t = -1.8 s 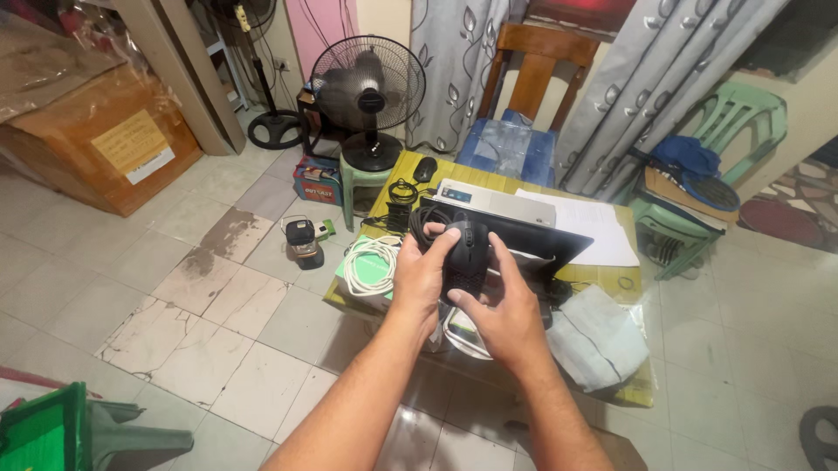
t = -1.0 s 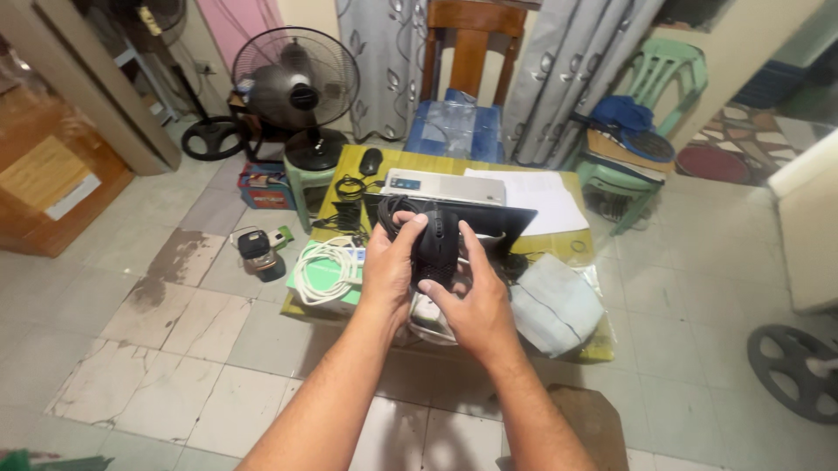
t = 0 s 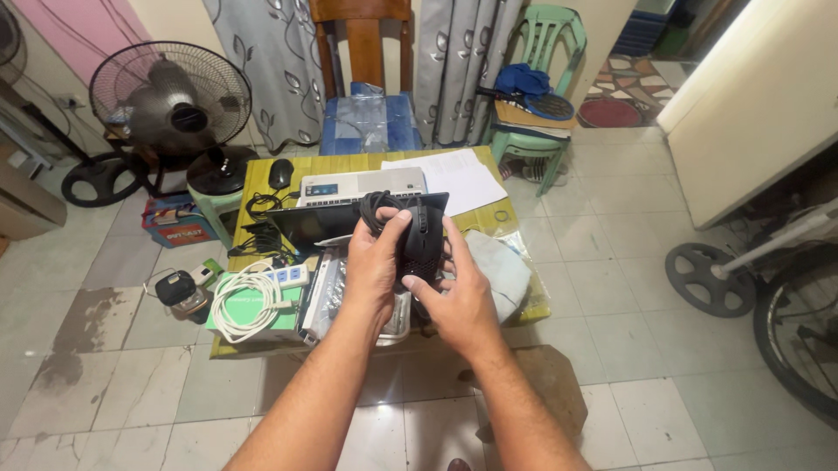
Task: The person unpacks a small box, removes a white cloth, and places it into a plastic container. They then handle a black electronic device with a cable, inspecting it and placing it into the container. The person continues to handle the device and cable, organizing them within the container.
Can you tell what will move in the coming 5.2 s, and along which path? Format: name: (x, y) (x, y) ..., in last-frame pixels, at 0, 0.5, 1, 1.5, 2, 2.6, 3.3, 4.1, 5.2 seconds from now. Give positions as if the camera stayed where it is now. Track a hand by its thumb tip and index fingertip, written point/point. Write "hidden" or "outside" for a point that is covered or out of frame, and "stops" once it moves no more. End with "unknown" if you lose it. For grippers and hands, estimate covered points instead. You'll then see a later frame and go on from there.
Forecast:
black wired mouse with bundled cable: (419, 238) (427, 239) (430, 241) (436, 241) (442, 242) (440, 245) (434, 247) (408, 261) (271, 174)
left hand: (404, 215)/(396, 214) (411, 214)/(405, 214) (415, 216)/(409, 215) (422, 217)/(414, 215) (433, 230)/(423, 217) (437, 251)/(426, 224) (427, 246)/(420, 227) (384, 245)/(389, 234) (221, 163)/(232, 151)
right hand: (407, 281)/(447, 216) (414, 279)/(454, 214) (416, 283)/(457, 217) (423, 283)/(466, 218) (429, 285)/(476, 217) (426, 288)/(470, 217) (420, 291)/(465, 219) (388, 299)/(426, 224) (271, 230)/(273, 122)

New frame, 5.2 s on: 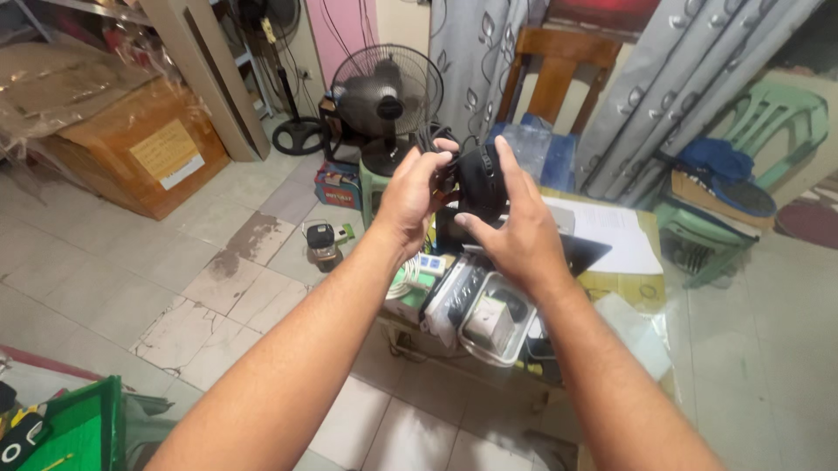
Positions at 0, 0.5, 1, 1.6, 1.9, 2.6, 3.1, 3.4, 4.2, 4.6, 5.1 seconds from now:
black wired mouse with bundled cable: (477, 177) (480, 154) (487, 156) (514, 165) (530, 177) (537, 181) (535, 185) (544, 208) (544, 277) (540, 291) (536, 294)
left hand: (441, 156)/(451, 149) (440, 129)/(449, 115) (447, 131)/(456, 120) (473, 135)/(482, 124) (487, 143)/(499, 135) (524, 162)/(512, 141) (512, 150)/(508, 144) (508, 185)/(502, 167) (494, 273)/(497, 249) (510, 277)/(509, 288) (500, 276)/(494, 272)
right hand: (459, 221)/(504, 136) (461, 198)/(509, 111) (467, 200)/(519, 110) (491, 207)/(556, 122) (507, 218)/(567, 138) (513, 221)/(583, 139) (509, 224)/(580, 143) (522, 247)/(590, 170) (558, 283)/(539, 259) (576, 292)/(531, 268) (564, 292)/(534, 273)

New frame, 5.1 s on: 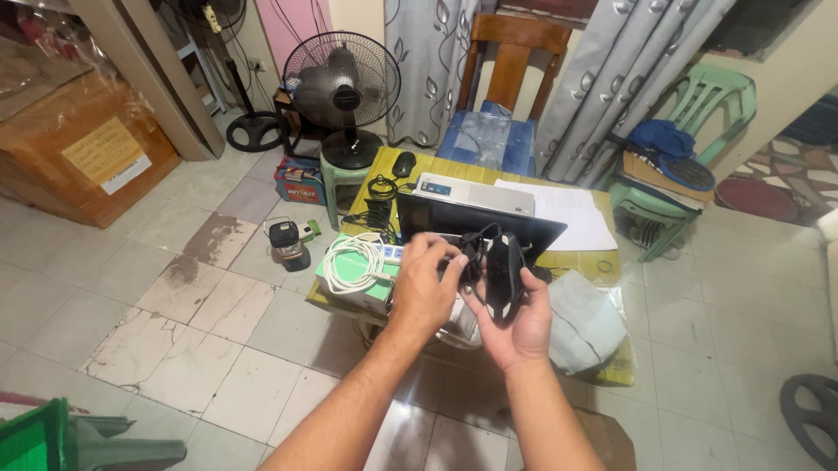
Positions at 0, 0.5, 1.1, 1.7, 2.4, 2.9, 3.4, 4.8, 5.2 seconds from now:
black wired mouse with bundled cable: (499, 275) (493, 273) (447, 282) (437, 283) (448, 281) (438, 296) (422, 299) (376, 285) (369, 275)
left hand: (463, 259)/(457, 255) (455, 256)/(458, 248) (453, 259)/(460, 252) (441, 264)/(447, 256) (450, 256)/(456, 256) (422, 261)/(440, 266) (407, 271)/(415, 267) (363, 278)/(371, 271) (358, 273)/(361, 267)
right hand: (526, 271)/(497, 255) (517, 274)/(494, 264) (459, 278)/(465, 257) (478, 261)/(467, 264) (497, 264)/(485, 260) (467, 285)/(466, 277) (433, 298)/(445, 275) (389, 285)/(395, 267) (384, 281)/(388, 256)

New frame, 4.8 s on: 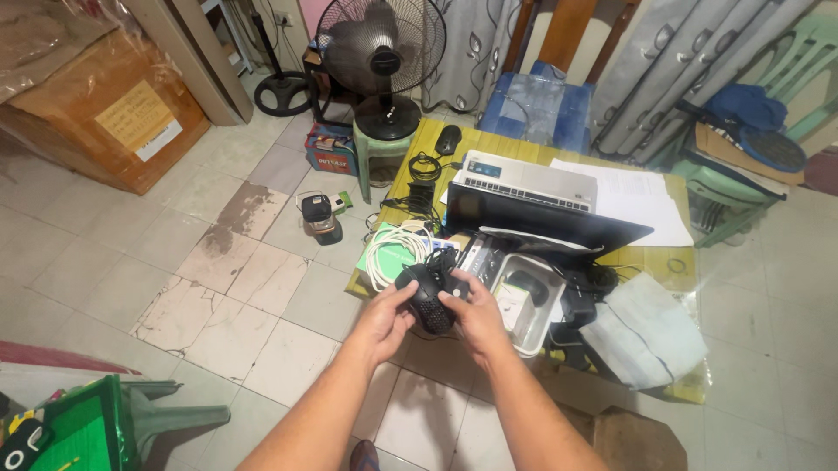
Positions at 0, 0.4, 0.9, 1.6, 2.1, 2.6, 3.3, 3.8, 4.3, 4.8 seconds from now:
black wired mouse with bundled cable: (427, 296) (417, 280) (411, 262) stops
small green and white box: (513, 309) (513, 309) (513, 309) (513, 309) (513, 309) (508, 311) (565, 311) (551, 304) (561, 317) (550, 331)
left hand: (411, 283)/(418, 274) (402, 274)/(406, 265) (399, 271)/(399, 261) (395, 273)/(383, 264) (437, 294)/(438, 285) (462, 334)/(462, 324) (513, 320)/(514, 331) (535, 316)/(519, 299) (524, 349)/(531, 297) (515, 348)/(520, 297)
right hand: (442, 296)/(446, 271) (434, 287)/(437, 257) (429, 267)/(427, 239) (436, 269)/(446, 252) (531, 315)/(534, 309) (510, 339)/(522, 288) (572, 339)/(601, 303) (572, 360)/(604, 314) (593, 319)/(599, 294) (575, 355)/(574, 344)

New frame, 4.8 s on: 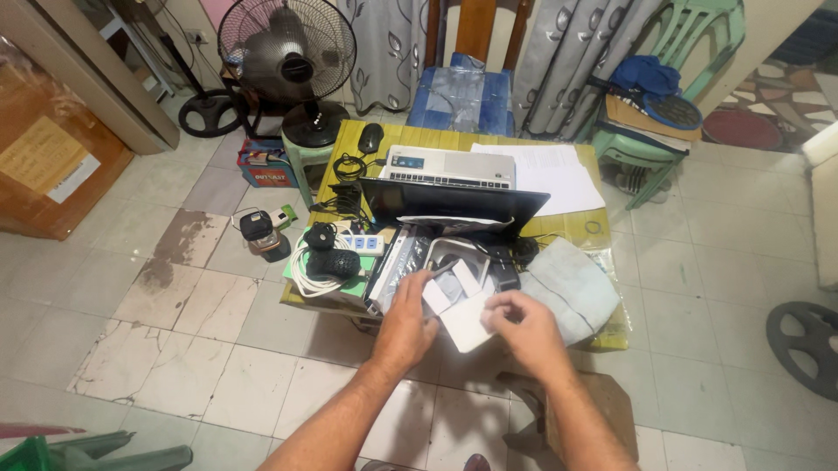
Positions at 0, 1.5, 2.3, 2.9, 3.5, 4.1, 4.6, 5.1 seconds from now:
small green and white box: (457, 300) (483, 313) (473, 324) (462, 318) (465, 332) (456, 333) (453, 342) (444, 311)
black device in a white translucent wrapper: (450, 287) (470, 295) (468, 293) (471, 287) (473, 294) (474, 294) (476, 286) (513, 278)
left hand: (434, 322)/(429, 273) (456, 332)/(448, 301) (448, 297)/(448, 291) (457, 301)/(458, 306) (452, 305)/(454, 314) (456, 308)/(457, 318) (439, 304)/(438, 324) (430, 303)/(436, 316)
right hand: (488, 319)/(487, 308) (514, 284)/(510, 284) (498, 295)/(496, 280) (475, 295)/(489, 286) (480, 298)/(489, 287) (484, 299)/(491, 283) (505, 289)/(508, 283) (551, 288)/(542, 269)

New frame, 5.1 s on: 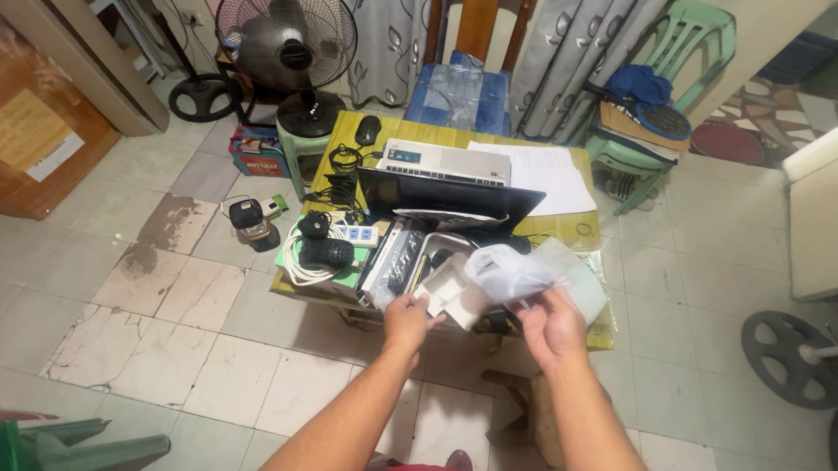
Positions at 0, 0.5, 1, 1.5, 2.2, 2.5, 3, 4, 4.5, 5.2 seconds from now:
small green and white box: (453, 292) (458, 255) (453, 288) stops
black device in a white translucent wrapper: (508, 272) (541, 269) (545, 275) (502, 256) (472, 261) (481, 250) (473, 256) (504, 259) (496, 247) (467, 234)
left hand: (425, 295)/(430, 308) (435, 293)/(440, 293) (414, 297)/(405, 294) (508, 291)/(488, 236) (476, 295)/(454, 223) (445, 245)/(463, 235) (448, 244)/(445, 231) (479, 244)/(476, 238) (469, 220)/(474, 221) (407, 203)/(418, 199)
right hand: (546, 283)/(537, 265) (567, 281)/(554, 260) (575, 291)/(560, 269) (531, 279)/(523, 253) (477, 282)/(476, 242) (505, 248)/(505, 228) (486, 272)/(491, 240) (542, 270)/(510, 249) (536, 265)/(511, 248) (532, 259)/(501, 249)

